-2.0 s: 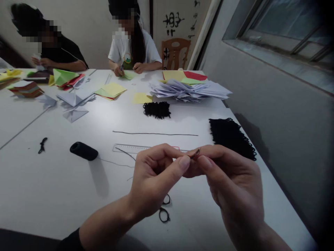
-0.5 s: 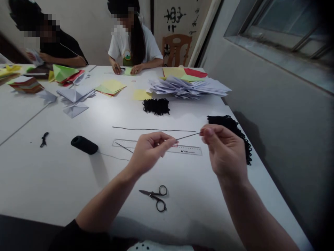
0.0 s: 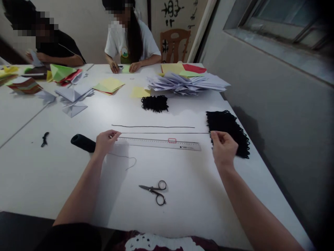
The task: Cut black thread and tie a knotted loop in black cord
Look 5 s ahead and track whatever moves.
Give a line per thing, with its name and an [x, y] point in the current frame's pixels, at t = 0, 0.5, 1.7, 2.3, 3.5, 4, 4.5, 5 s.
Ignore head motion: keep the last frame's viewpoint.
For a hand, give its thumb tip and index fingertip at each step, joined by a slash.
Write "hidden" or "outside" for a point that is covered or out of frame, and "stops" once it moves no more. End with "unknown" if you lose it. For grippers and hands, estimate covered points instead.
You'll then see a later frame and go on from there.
black cord: [165, 133] [156, 138] [154, 139] [155, 140] [154, 136] [151, 135] [152, 127] [154, 127]
left hand: [120, 134]/[119, 136] [117, 134]/[117, 135] [111, 133]/[112, 131] [114, 145]/[112, 130] [122, 135]/[118, 128] [123, 135]/[117, 127] [126, 131]/[119, 126] [124, 130]/[116, 124]
right hand: [212, 131]/[211, 133] [201, 145]/[199, 138] [198, 150]/[197, 141] [198, 150]/[197, 141] [195, 144]/[196, 137] [192, 142]/[192, 135] [189, 135]/[192, 128] [184, 131]/[185, 124]

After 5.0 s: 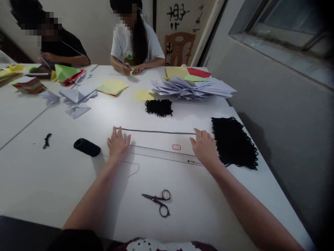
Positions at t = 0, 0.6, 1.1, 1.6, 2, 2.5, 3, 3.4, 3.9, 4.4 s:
black cord: [158, 132] [156, 133] [172, 130] [157, 105] [173, 131] [181, 120] [194, 91] [181, 94] [200, 90] [203, 113]
black cord: [158, 132] [156, 133] [172, 130] [158, 106] [173, 132] [181, 120] [194, 91] [181, 94] [201, 90] [203, 113]
left hand: [128, 135]/[120, 127] [110, 128]/[113, 128] [168, 126]/[170, 136] [147, 92]/[145, 104] [175, 124]/[170, 132] [164, 138]/[159, 145] [163, 120]/[169, 112] [183, 131]/[185, 127] [175, 140]/[187, 143] [184, 168]/[186, 171]
right hand: [189, 138]/[191, 131] [165, 134]/[161, 136] [175, 129]/[177, 131] [178, 129]/[178, 135] [177, 130]/[171, 116] [198, 108]/[199, 114] [192, 85]/[199, 95] [184, 89]/[192, 96] [208, 82]/[210, 93] [208, 109]/[208, 115]

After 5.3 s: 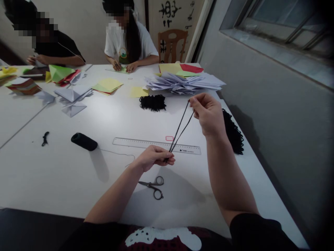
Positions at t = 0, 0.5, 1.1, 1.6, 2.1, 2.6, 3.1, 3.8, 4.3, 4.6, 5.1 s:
black cord: [184, 115] [179, 134] [177, 126] [176, 129] [175, 131] [176, 133] [177, 123] [178, 123] [178, 121] [177, 120] [175, 120]
black cord: [184, 115] [179, 134] [177, 126] [176, 129] [175, 131] [176, 133] [177, 123] [178, 123] [178, 121] [177, 120] [175, 120]
left hand: [173, 154]/[173, 157] [172, 155]/[172, 157] [170, 153]/[169, 155] [170, 152]/[171, 155] [170, 156]/[173, 157] [172, 159]/[175, 160] [161, 119]/[168, 117] [178, 131]/[181, 132] [178, 132]/[179, 134] [176, 130]/[177, 132] [173, 130]/[173, 133]
right hand: [188, 97]/[192, 102] [187, 98]/[194, 105] [183, 91]/[189, 97] [174, 77]/[185, 88] [164, 75]/[175, 86] [169, 74]/[172, 78] [171, 73]/[176, 77] [181, 82]/[181, 80] [184, 86]/[185, 82] [189, 83]/[191, 80] [187, 89]/[188, 87]

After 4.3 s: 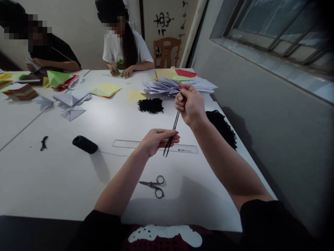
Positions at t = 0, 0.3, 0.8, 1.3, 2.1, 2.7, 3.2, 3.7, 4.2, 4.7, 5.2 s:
black cord: [176, 122] [175, 120] [173, 121] [168, 128] [169, 127] [163, 136] [166, 133] [167, 132] [166, 131] [166, 131] [170, 125]
black cord: [176, 122] [175, 120] [173, 121] [168, 128] [169, 127] [163, 136] [166, 133] [167, 132] [166, 131] [166, 131] [170, 125]
left hand: [176, 132]/[177, 133] [175, 129]/[175, 132] [171, 130]/[171, 132] [162, 136]/[161, 138] [165, 135]/[164, 138] [164, 136]/[164, 140] [164, 129]/[165, 132] [170, 133]/[166, 130] [162, 138]/[161, 142] [173, 134]/[171, 125] [168, 130]/[167, 132]
right hand: [180, 90]/[181, 86] [184, 88]/[186, 84] [183, 92]/[184, 91] [182, 109]/[178, 109] [185, 108]/[184, 107] [166, 135]/[166, 138] [171, 133]/[169, 134] [169, 133]/[168, 134] [171, 127]/[171, 129] [170, 129]/[171, 131] [172, 125]/[174, 127]

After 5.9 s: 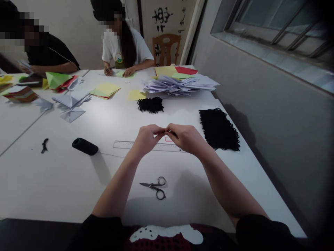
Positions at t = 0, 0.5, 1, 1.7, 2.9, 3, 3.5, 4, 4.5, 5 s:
black cord: [166, 132] [167, 132] [168, 132] [164, 127] [160, 125] [161, 125] [164, 124] [163, 127] [160, 121] [164, 124]
black cord: [166, 132] [167, 132] [168, 132] [164, 127] [160, 125] [161, 125] [164, 124] [163, 127] [160, 121] [164, 124]
left hand: [165, 133]/[168, 132] [167, 134]/[168, 136] [167, 131]/[166, 133] [164, 126]/[164, 131] [159, 120]/[160, 123] [161, 121]/[162, 124] [165, 123]/[167, 125] [162, 125]/[165, 128] [158, 119]/[160, 126] [162, 123]/[163, 128]
right hand: [167, 133]/[167, 135] [169, 136]/[169, 134] [168, 134]/[170, 135] [165, 126]/[168, 128] [165, 126]/[161, 123] [165, 126]/[161, 123] [166, 126]/[163, 126] [167, 125]/[166, 127] [162, 124]/[162, 125] [166, 122]/[167, 125]

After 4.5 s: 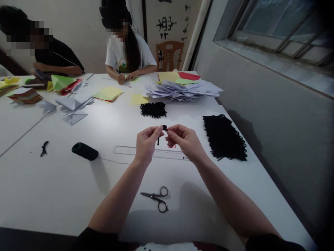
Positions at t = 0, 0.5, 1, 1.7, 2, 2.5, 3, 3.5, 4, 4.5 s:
black cord: [164, 128] [168, 131] [177, 132] [165, 137] [167, 138] [171, 136] [171, 139] [171, 135] [172, 137] [166, 129]
black cord: [164, 128] [168, 131] [177, 132] [165, 137] [167, 138] [171, 136] [171, 139] [171, 135] [172, 137] [166, 129]
left hand: [162, 126]/[164, 133] [166, 130]/[167, 135] [171, 140]/[170, 143] [163, 137]/[162, 140] [161, 144]/[161, 147] [174, 139]/[172, 134] [173, 141]/[173, 142] [172, 137]/[169, 137] [172, 141]/[172, 144] [167, 133]/[169, 130]
right hand: [166, 131]/[166, 132] [171, 130]/[172, 132] [186, 127]/[186, 129] [167, 135]/[165, 135] [171, 136]/[174, 139] [173, 135]/[174, 138] [173, 134]/[174, 136] [174, 133]/[175, 135] [173, 134]/[174, 137] [171, 136]/[170, 140]

